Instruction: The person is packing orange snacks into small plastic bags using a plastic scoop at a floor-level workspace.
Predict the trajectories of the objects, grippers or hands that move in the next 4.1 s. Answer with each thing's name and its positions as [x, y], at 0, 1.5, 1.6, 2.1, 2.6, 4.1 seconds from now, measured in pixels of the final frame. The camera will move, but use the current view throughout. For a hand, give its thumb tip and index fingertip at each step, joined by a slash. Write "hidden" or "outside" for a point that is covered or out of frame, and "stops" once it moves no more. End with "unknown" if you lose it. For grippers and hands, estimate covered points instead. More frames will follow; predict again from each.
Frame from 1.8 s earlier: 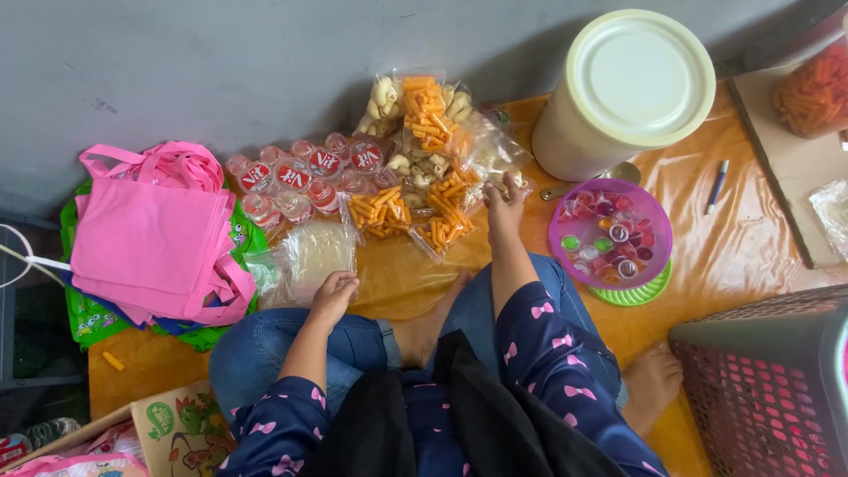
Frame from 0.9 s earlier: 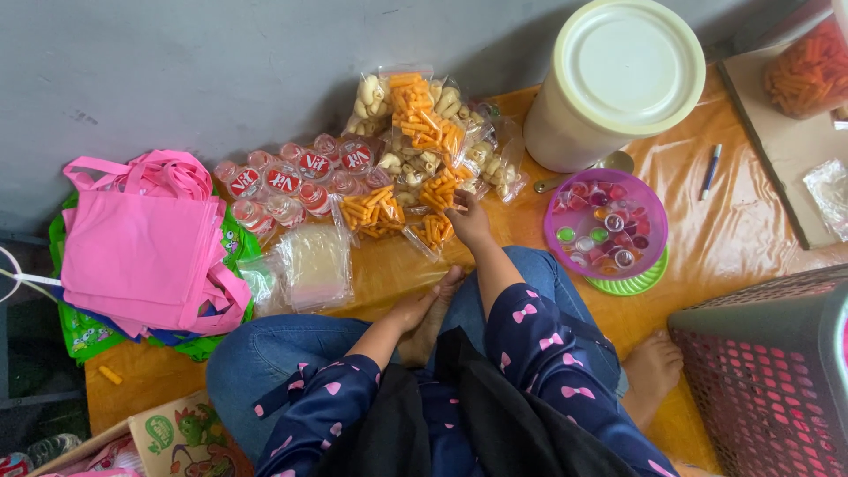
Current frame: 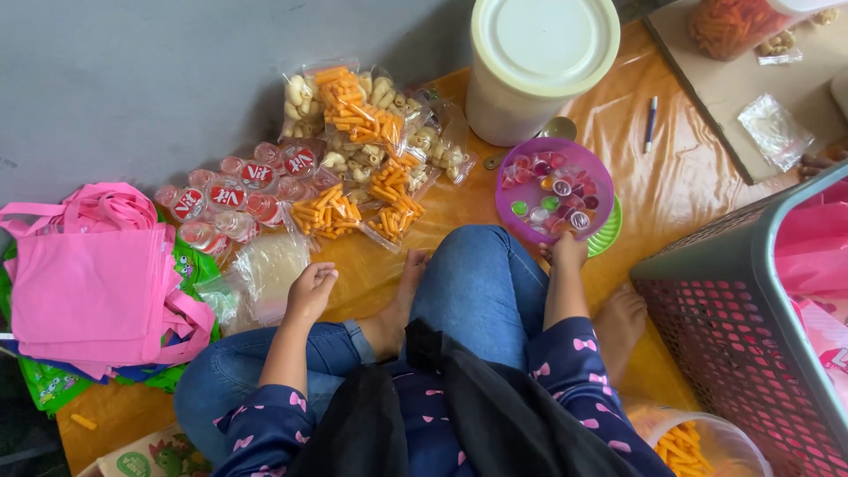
clear plastic tub of orange snacks: [696, 450] [563, 313] [464, 276] [346, 267] [340, 275] [354, 268]
purple bowl of jelly cups: [554, 192] [570, 190] [570, 190] [570, 190] [556, 185] [590, 203]
left hand: [337, 272]/[333, 267] [343, 300]/[348, 286] [315, 320]/[324, 279] [320, 280]/[295, 266] [293, 283]/[278, 256] [352, 358]/[340, 362]
right hand: [563, 237]/[568, 230] [669, 281]/[697, 302] [549, 244]/[566, 246] [392, 243]/[405, 240] [488, 190]/[491, 183] [351, 399]/[335, 372]

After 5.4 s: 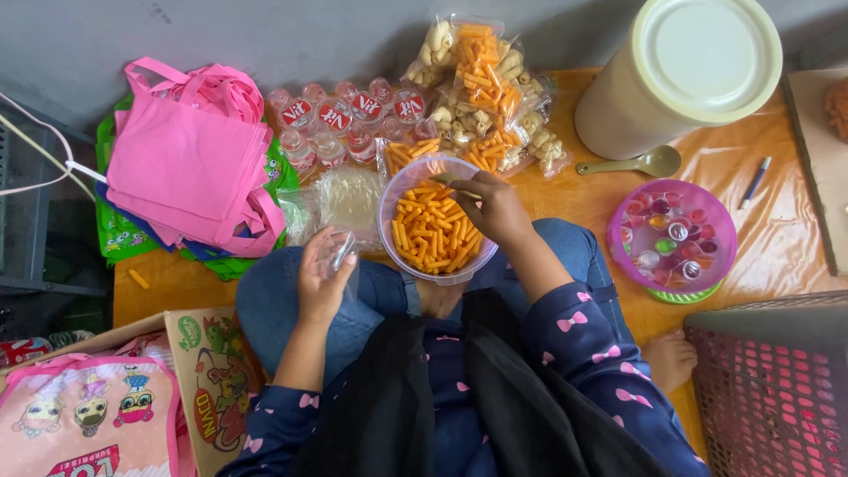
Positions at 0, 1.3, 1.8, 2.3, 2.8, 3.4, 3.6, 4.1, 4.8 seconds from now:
olive green plastic scoop: [457, 186] [468, 242] [439, 238] [462, 244] [463, 234] [442, 250] [447, 243] [459, 250] [460, 240]
small clear plastic bag: [337, 253] [380, 260] stops
left hand: [353, 253]/[331, 226] [406, 268]/[379, 231] [397, 263]/[371, 231] [404, 270]/[380, 232] stops
right hand: [453, 195]/[450, 189] [500, 232]/[491, 231] [454, 238]/[448, 232] [492, 227]/[482, 229] [503, 235]/[490, 231] [454, 251]/[449, 244] [466, 234]/[459, 232] [472, 247]/[470, 245] [497, 226]/[485, 226]

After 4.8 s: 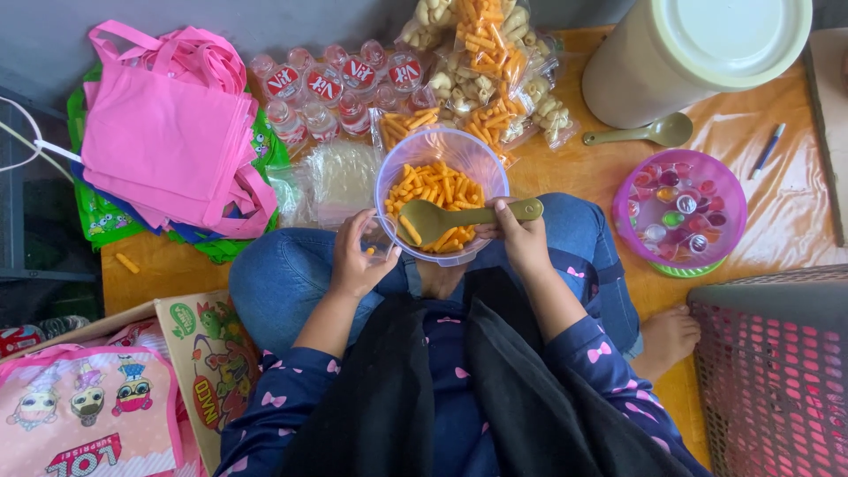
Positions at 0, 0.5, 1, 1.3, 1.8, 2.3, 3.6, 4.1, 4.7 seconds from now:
olive green plastic scoop: [461, 217] [436, 237] [433, 227] [445, 217] [459, 201] [446, 212] [452, 209] [453, 223] [452, 190]
left hand: [399, 248]/[373, 210] [405, 254]/[375, 211] [384, 232]/[368, 209] [393, 240]/[368, 207] [399, 248]/[369, 207] [397, 247]/[365, 205] [399, 251]/[368, 208] [400, 252]/[369, 209] [396, 246]/[369, 207]
right hand: [500, 202]/[487, 202] [461, 254]/[450, 246] [440, 226]/[435, 222] [470, 208]/[462, 206] [504, 191]/[491, 193] [460, 220]/[454, 215] [495, 192]/[482, 195] [486, 218]/[475, 219] [453, 193]/[452, 188]

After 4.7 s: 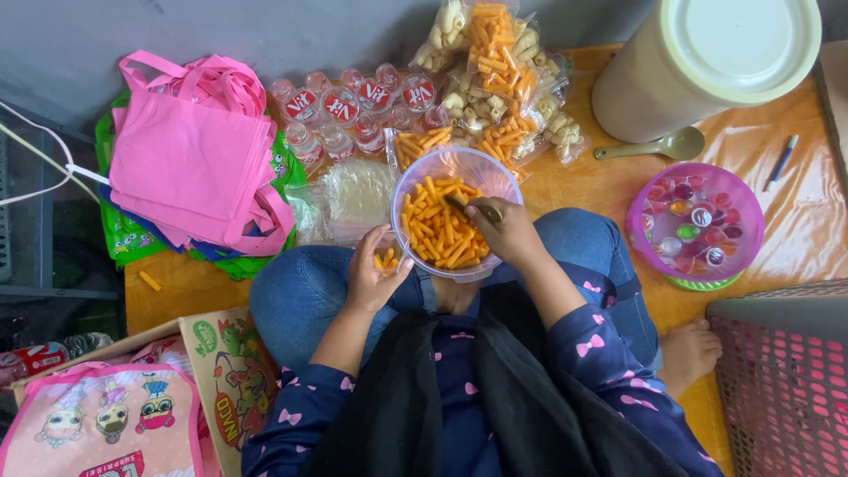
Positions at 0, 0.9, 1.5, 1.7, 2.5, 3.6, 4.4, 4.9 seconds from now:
olive green plastic scoop: [469, 207] [504, 214] [485, 223] [457, 240] [465, 231] [455, 225] [461, 230] [469, 229]
right hand: [470, 210]/[468, 205] [547, 202]/[531, 208] [537, 210]/[519, 215] [490, 257]/[472, 254] [502, 216]/[486, 220] [480, 213]/[467, 215] [472, 251]/[466, 241] [481, 218]/[476, 221]

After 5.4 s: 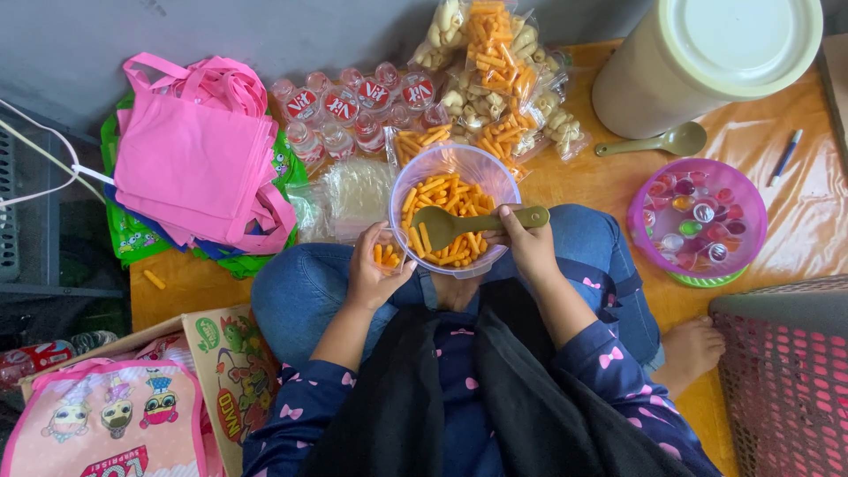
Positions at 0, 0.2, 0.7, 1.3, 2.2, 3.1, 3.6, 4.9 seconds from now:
olive green plastic scoop: [472, 224] [479, 217] [475, 213] [452, 223] [483, 210] [447, 223] [464, 219] [481, 224]
right hand: [504, 206]/[495, 210] [519, 202]/[507, 206] [490, 217]/[485, 214] [463, 218]/[455, 219] [531, 199]/[517, 202] [460, 210]/[455, 210] [503, 210]/[490, 214] [518, 207]/[509, 210]

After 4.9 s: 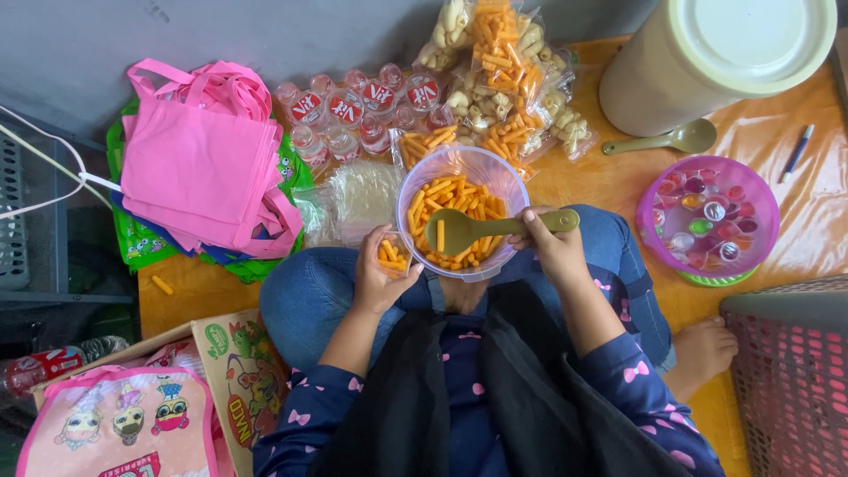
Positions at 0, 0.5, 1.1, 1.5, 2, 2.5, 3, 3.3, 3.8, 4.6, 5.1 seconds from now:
olive green plastic scoop: [490, 228] [457, 242] [477, 232] [481, 220] [465, 243] [455, 237] [462, 237] [471, 222] [469, 210] [477, 223] [467, 226]
right hand: [527, 211]/[518, 214] [474, 267]/[469, 261] [507, 218]/[502, 217] [524, 213]/[514, 215] [471, 245]/[468, 240] [463, 238]/[461, 234] [475, 228]/[469, 231] [481, 222]/[477, 219] [461, 220]/[460, 216] [494, 210]/[485, 215] [482, 209]/[476, 208]

